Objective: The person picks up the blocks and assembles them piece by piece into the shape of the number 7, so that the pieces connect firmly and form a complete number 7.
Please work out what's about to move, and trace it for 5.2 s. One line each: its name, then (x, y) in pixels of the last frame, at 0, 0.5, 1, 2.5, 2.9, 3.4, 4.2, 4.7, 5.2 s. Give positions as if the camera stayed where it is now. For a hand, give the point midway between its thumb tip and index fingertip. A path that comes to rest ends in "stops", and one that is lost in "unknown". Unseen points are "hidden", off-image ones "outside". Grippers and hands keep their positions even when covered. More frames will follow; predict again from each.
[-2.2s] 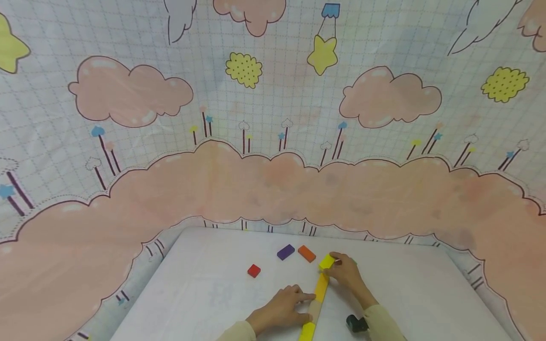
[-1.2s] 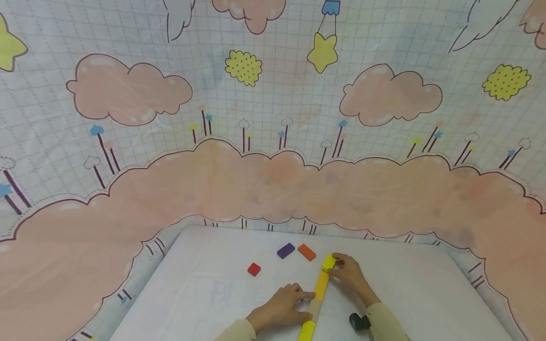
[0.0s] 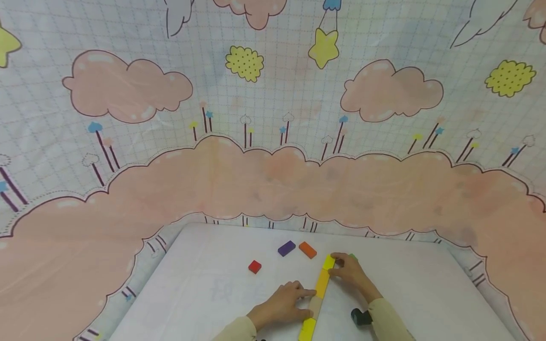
left hand: (310, 304) (310, 304) (311, 301) (312, 286) (317, 276) stops
right hand: (325, 263) (326, 261) (326, 259) (325, 264) (325, 264) (325, 263) (335, 253) (344, 251) (349, 254)

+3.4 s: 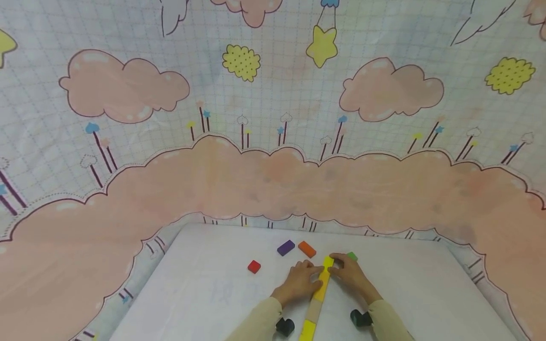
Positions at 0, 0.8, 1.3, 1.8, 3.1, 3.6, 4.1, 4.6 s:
right hand: (325, 262) (334, 252) (344, 250) (348, 253) (347, 257) (347, 259) (348, 260) (343, 255)

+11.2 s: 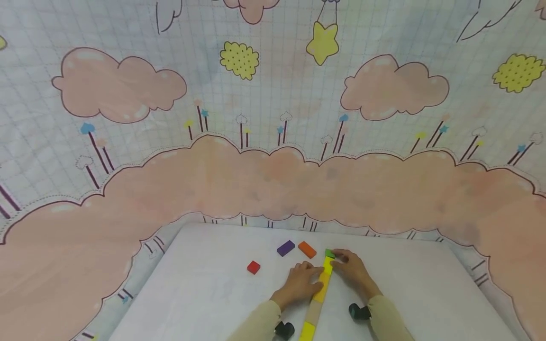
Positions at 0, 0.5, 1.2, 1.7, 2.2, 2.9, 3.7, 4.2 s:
left hand: (319, 275) (312, 273) (303, 263) (298, 259) (296, 256) (297, 252) stops

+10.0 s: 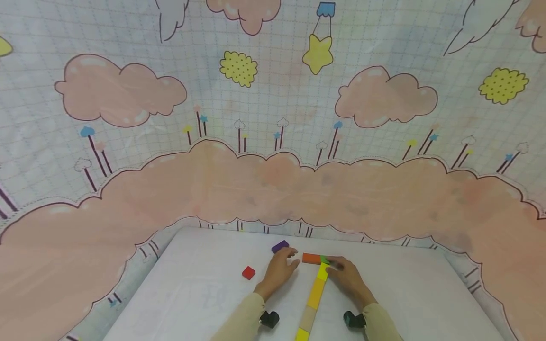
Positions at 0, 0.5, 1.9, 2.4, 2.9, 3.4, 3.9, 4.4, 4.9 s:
left hand: (293, 256) (285, 252) (270, 241) (271, 243) (272, 244) (272, 247) (271, 247) (270, 244) (268, 241)

